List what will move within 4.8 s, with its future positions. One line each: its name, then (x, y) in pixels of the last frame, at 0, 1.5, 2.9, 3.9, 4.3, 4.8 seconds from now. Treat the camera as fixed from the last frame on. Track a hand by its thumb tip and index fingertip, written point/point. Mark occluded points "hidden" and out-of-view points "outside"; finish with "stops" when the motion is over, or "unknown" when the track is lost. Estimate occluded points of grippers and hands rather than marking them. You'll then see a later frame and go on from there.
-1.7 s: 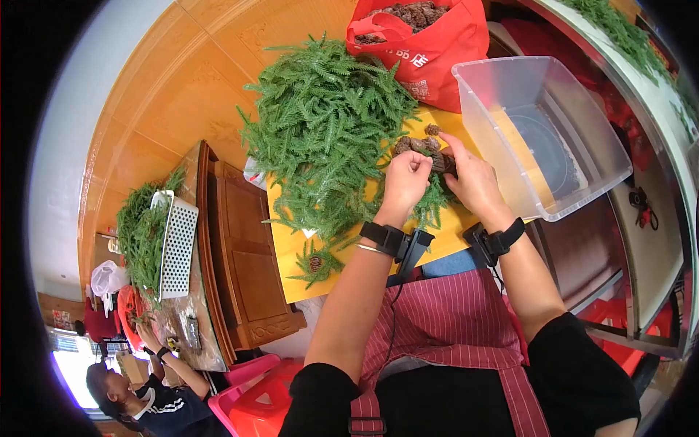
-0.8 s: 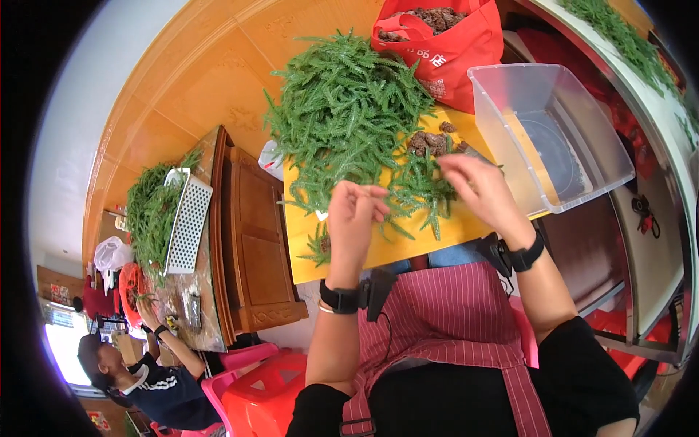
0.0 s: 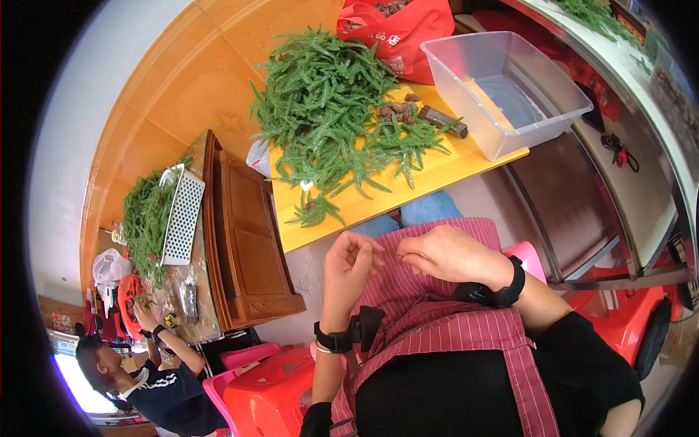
small brown pine cone: hidden hidden (405, 95) (381, 157) stops
thin piece of wire: (388, 252) (393, 237) (379, 148) (386, 147) stops
left hand: (368, 243)/(369, 247) (378, 229)/(379, 235) (354, 146)/(358, 143) (364, 161)/(367, 156) (376, 165)/(369, 156) (379, 165)/(371, 142)
right hand: (411, 260)/(411, 259) (417, 247)/(415, 244) (405, 98)/(401, 87) (399, 160)/(394, 149) (406, 137)/(402, 136) (400, 141)/(397, 138)

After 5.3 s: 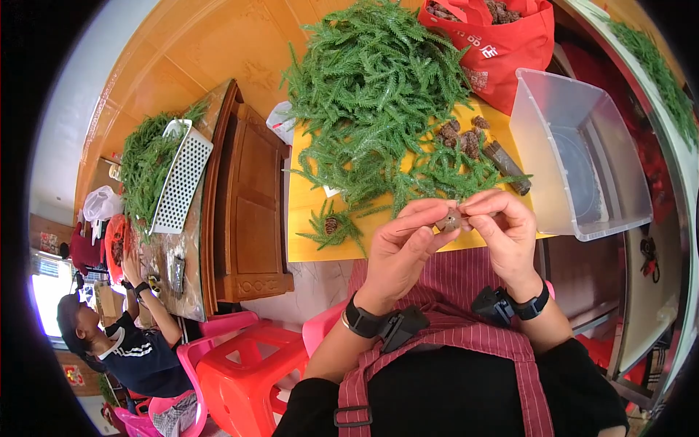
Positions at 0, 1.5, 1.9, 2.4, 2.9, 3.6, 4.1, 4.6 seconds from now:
small brown pine cone: (449, 221) (439, 231) (439, 229) (443, 231) (447, 244) stops
thin piece of wire: (458, 208) hidden (425, 216) (426, 214) (440, 221) (459, 214) (459, 212) (469, 228)
left hand: (427, 231)/(443, 208) (416, 222)/(431, 220) (434, 227)/(442, 209) (441, 235)/(450, 210) (446, 246)/(458, 226) (447, 240)/(451, 220) (444, 238)/(451, 219) (444, 243)/(448, 226)
right hand: (474, 216)/(471, 211) (456, 239)/(463, 233) (454, 236)/(462, 230) (461, 237)/(467, 228) (457, 245)/(465, 236) (463, 237)/(473, 229) (480, 222)/(457, 197) (462, 242)/(449, 223)

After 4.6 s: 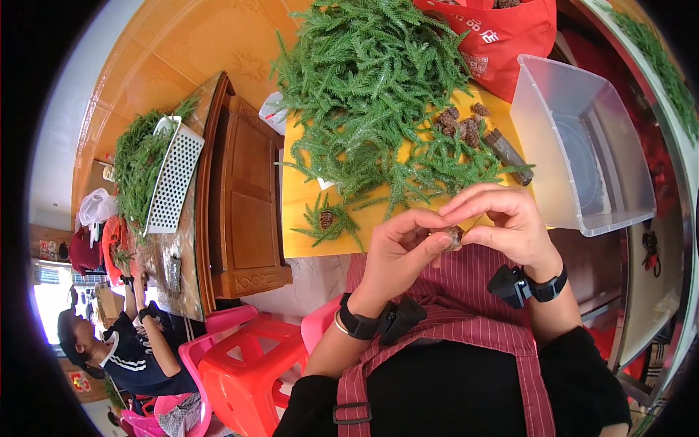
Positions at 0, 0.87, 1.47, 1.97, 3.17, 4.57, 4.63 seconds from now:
small brown pine cone: (451, 237) (452, 244) (448, 244) (448, 236) (447, 217) (439, 220) (438, 223)
thin piece of wire: (472, 224) hidden hidden hidden hidden (454, 219) (453, 217)
left hand: (445, 239)/(449, 222) (447, 250)/(448, 232) (445, 251)/(444, 230) (447, 250)/(442, 229) (445, 227)/(443, 215) (431, 207)/(437, 196) (426, 204)/(437, 197)
right hand: (464, 239)/(451, 219) (461, 249)/(461, 236) (459, 244)/(459, 233) (458, 239)/(463, 232) (460, 225)/(462, 219) stops

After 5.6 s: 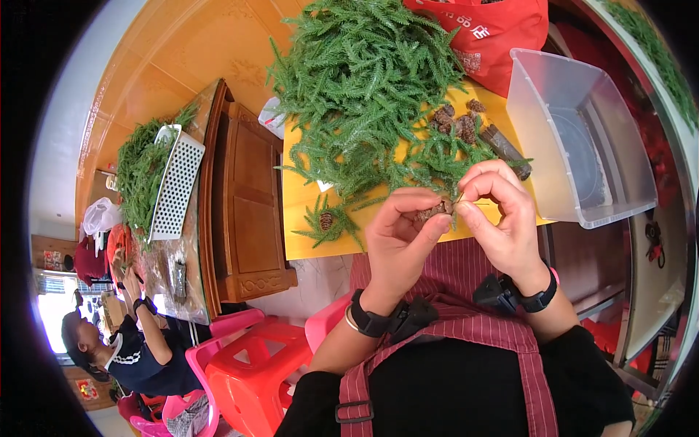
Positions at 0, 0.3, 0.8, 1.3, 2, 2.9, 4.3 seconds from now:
small brown pine cone: (436, 212) (433, 214) (433, 210) (442, 220) (494, 184) (442, 203) (468, 225)
green artificial pine sprig: hidden hidden hidden hidden (430, 178) (411, 185) (429, 201)
thin piece of wire: (458, 200) (451, 203) (465, 199) (455, 204) (500, 165) hidden hidden
left hand: (443, 219)/(431, 199) (440, 221)/(436, 215) (443, 221)/(425, 203) (441, 234)/(431, 226) (394, 202)/(390, 190) (419, 214)/(413, 198) (429, 228)/(427, 218)
right hand: (464, 207)/(470, 204) (459, 209)/(465, 206) (459, 211)/(453, 192) (453, 221)/(454, 217) (508, 178)/(508, 181) (439, 198)/(439, 195) (477, 207)/(470, 205)

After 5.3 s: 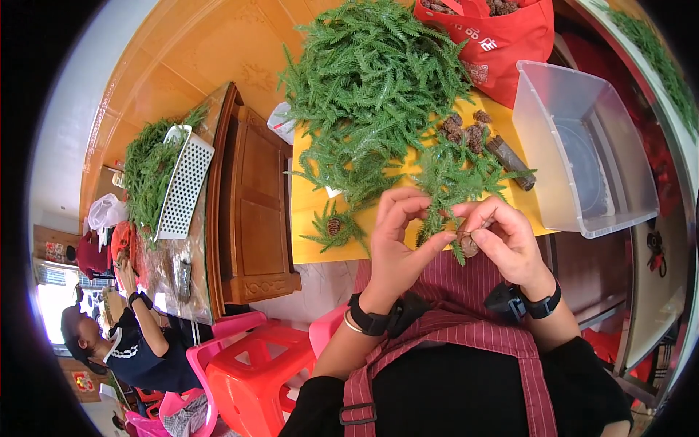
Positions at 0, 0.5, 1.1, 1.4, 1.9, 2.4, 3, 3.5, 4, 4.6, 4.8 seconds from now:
small brown pine cone: (470, 244) (475, 247) (470, 240) (467, 236) (463, 230) (459, 223) (455, 214) (457, 218) (455, 221) (460, 224) (461, 226)
left hand: (449, 235)/(428, 203) (452, 239)/(424, 218) (456, 242)/(430, 216) (458, 240)/(420, 217) (447, 233)/(421, 210) (444, 228)/(424, 202) (442, 228)/(428, 208) (441, 221)/(432, 207) (441, 225)/(433, 213) (456, 232)/(440, 218) (453, 235)/(439, 221)
right hand: (476, 232)/(471, 229) (483, 235)/(480, 232) (478, 233)/(479, 229) (467, 229)/(470, 222) (464, 238)/(464, 219) (459, 233)/(464, 218) (462, 224)/(454, 199) (458, 221)/(464, 209) (459, 228)/(465, 216) (463, 231)/(482, 213) (465, 232)/(482, 213)

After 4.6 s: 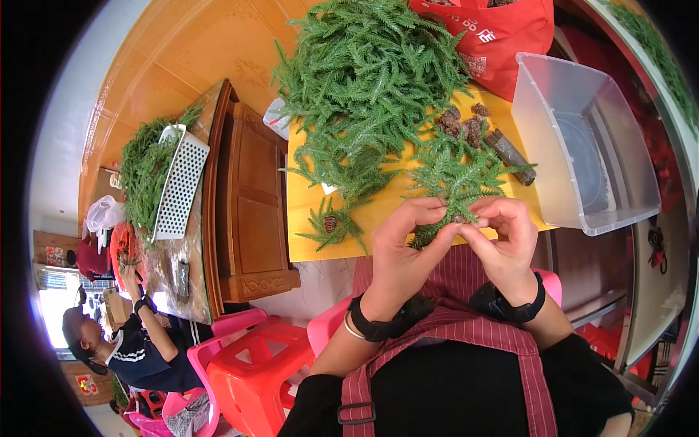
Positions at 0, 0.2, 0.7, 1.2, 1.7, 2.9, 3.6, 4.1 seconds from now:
small brown pine cone: (459, 221) (459, 223) (455, 238) hidden hidden hidden hidden hidden
green artificial pine sprig: (448, 215) (450, 216) (449, 226) (465, 238) (461, 244) (461, 255) (465, 257) (475, 248)
left hand: (454, 229)/(438, 216) (451, 232)/(437, 219) (450, 242)/(436, 236) (458, 262)/(451, 255) (454, 259)/(449, 250) (457, 216)/(463, 190) (480, 241)/(490, 219) (481, 235)/(484, 210)
right hand: (462, 228)/(481, 209) (464, 230)/(481, 209) (465, 255)/(479, 201) (476, 262)/(451, 220) (464, 256)/(449, 215) (478, 249)/(486, 238) (488, 250)/(498, 242) (502, 239)/(515, 237)

